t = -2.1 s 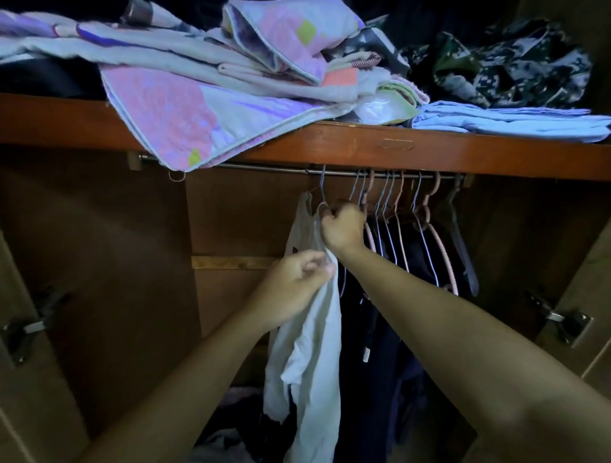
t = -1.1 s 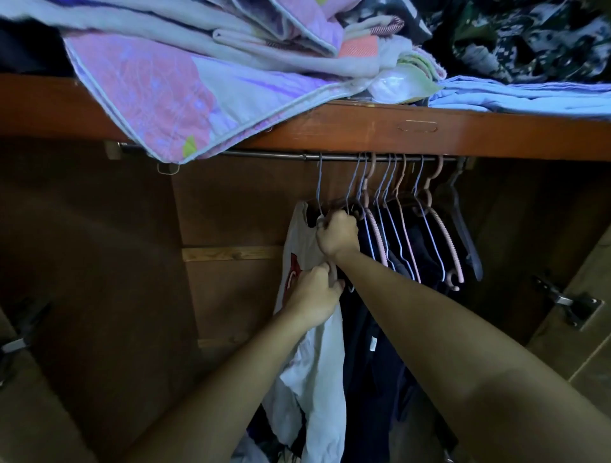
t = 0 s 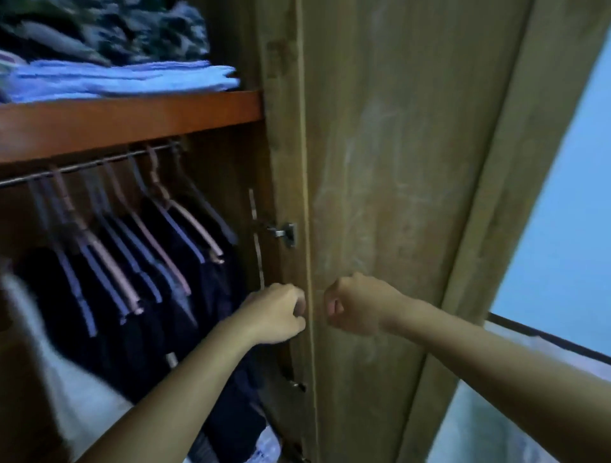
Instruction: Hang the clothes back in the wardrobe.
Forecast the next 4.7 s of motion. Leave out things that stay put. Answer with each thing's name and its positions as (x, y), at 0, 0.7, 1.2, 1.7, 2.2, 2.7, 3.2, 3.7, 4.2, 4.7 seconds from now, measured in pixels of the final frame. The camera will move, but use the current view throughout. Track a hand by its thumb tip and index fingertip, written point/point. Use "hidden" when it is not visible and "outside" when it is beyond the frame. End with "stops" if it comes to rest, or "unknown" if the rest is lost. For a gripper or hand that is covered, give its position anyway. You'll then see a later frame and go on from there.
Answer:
gray T-shirt on a pink hanger: hidden outside outside outside outside outside outside outside outside (362, 460)
left hand: (306, 315)/(307, 307) outside unknown
right hand: (330, 316)/(330, 319) outside unknown

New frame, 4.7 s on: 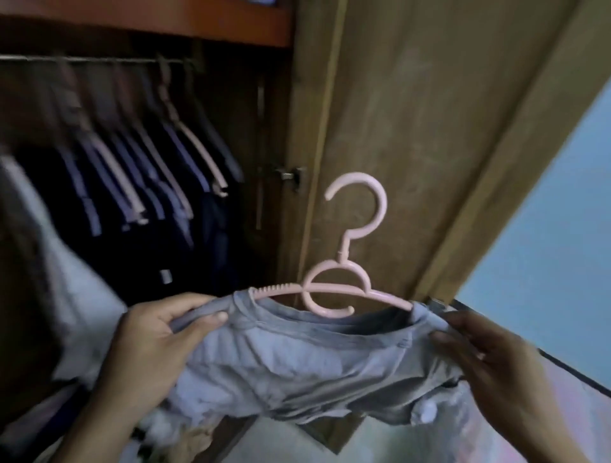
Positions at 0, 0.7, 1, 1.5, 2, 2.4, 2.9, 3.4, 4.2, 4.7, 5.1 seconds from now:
gray T-shirt on a pink hanger: (320, 368) (126, 437) (43, 445) outside outside outside outside outside hidden hidden hidden
left hand: (223, 318)/(232, 313) outside outside outside outside outside (21, 256)/(13, 257) (313, 294)/(304, 280) outside/(564, 460) outside outside
right hand: (433, 341)/(431, 338) (194, 340)/(197, 337) outside/(62, 357) outside outside outside (58, 262)/(94, 267) (314, 290)/(319, 292) outside outside outside

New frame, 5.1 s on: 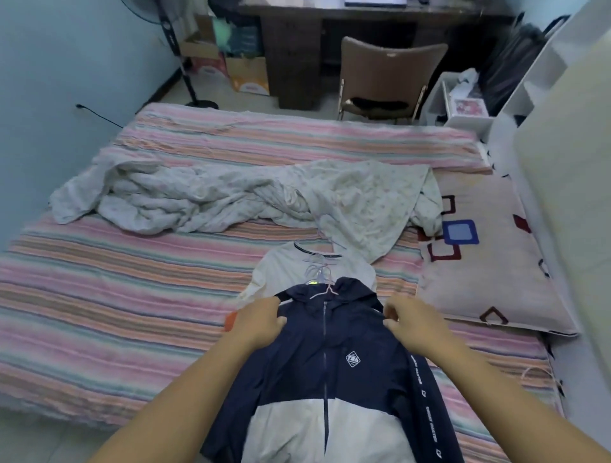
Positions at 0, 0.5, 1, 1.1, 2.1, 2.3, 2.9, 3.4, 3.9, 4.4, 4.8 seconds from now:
navy and white jacket on a hanger: (327, 382) (324, 371) (325, 369) (324, 370) (216, 425) outside hidden hidden hidden hidden hidden
left hand: (283, 319)/(278, 320) (282, 323)/(277, 314) (281, 318)/(277, 317) (279, 317)/(274, 320) outside unknown
right hand: (386, 320)/(388, 319) (365, 319)/(369, 314) (365, 321)/(372, 321) (364, 323)/(371, 322) (320, 298)/(344, 310) (162, 329)/(192, 358) unknown

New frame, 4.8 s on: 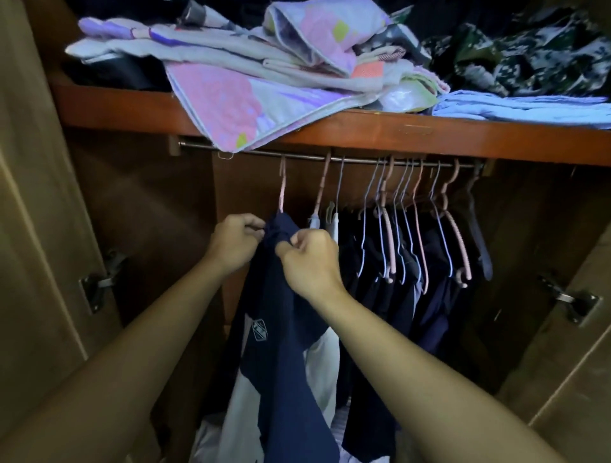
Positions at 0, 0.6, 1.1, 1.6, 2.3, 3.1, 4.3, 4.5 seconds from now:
navy and white jacket on a hanger: (277, 358) (237, 322) (237, 317) (260, 309) (290, 325) (290, 274) hidden hidden
left hand: (258, 231)/(266, 227) (267, 238)/(270, 223) (254, 245)/(264, 245) (249, 255)/(263, 254) (309, 270)/(302, 254) (411, 305)/(407, 298) unknown
right hand: (285, 247)/(299, 260) (277, 196)/(275, 210) (277, 206)/(279, 224) (304, 230)/(312, 234) (340, 249)/(330, 241) (423, 317)/(419, 315) unknown

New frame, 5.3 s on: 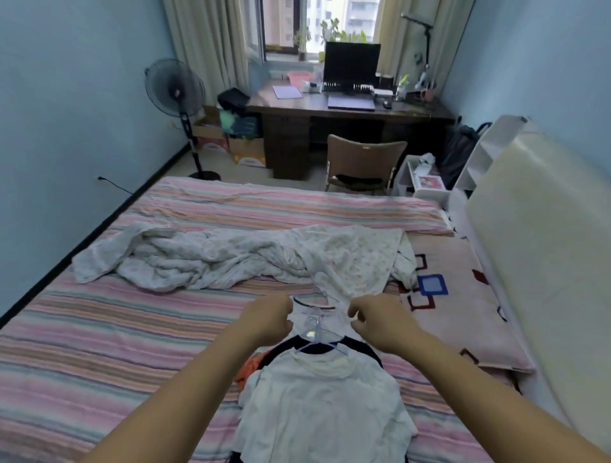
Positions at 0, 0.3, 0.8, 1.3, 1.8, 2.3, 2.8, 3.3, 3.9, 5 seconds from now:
cream shirt on a purple hanger: (323, 410) (323, 410) (326, 399) (325, 411) (326, 410) (315, 450) outside hidden hidden hidden
left hand: (290, 318)/(287, 309) (298, 331)/(294, 330) (290, 360)/(289, 355) (284, 391)/(286, 379) (292, 373)/(287, 371) (236, 403)/(239, 405) outside unknown
right hand: (351, 319)/(346, 312) (363, 334)/(359, 333) (359, 362)/(360, 351) (355, 371)/(358, 370) (356, 367)/(360, 367) (355, 366)/(356, 375) outside unknown

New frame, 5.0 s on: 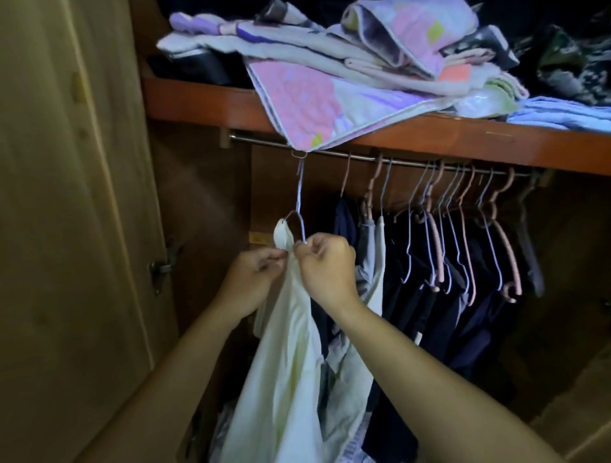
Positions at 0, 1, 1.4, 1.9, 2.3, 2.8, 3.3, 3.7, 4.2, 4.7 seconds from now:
cream shirt on a purple hanger: (282, 368) (289, 334) (299, 319) (299, 319) hidden hidden hidden hidden hidden hidden
left hand: (280, 262)/(290, 255) (312, 261)/(306, 271) (342, 263)/(341, 252) (502, 368)/(491, 348) outside unknown
right hand: (301, 245)/(315, 268) (313, 214)/(320, 226) (352, 236)/(353, 251) (511, 366)/(509, 368) outside unknown

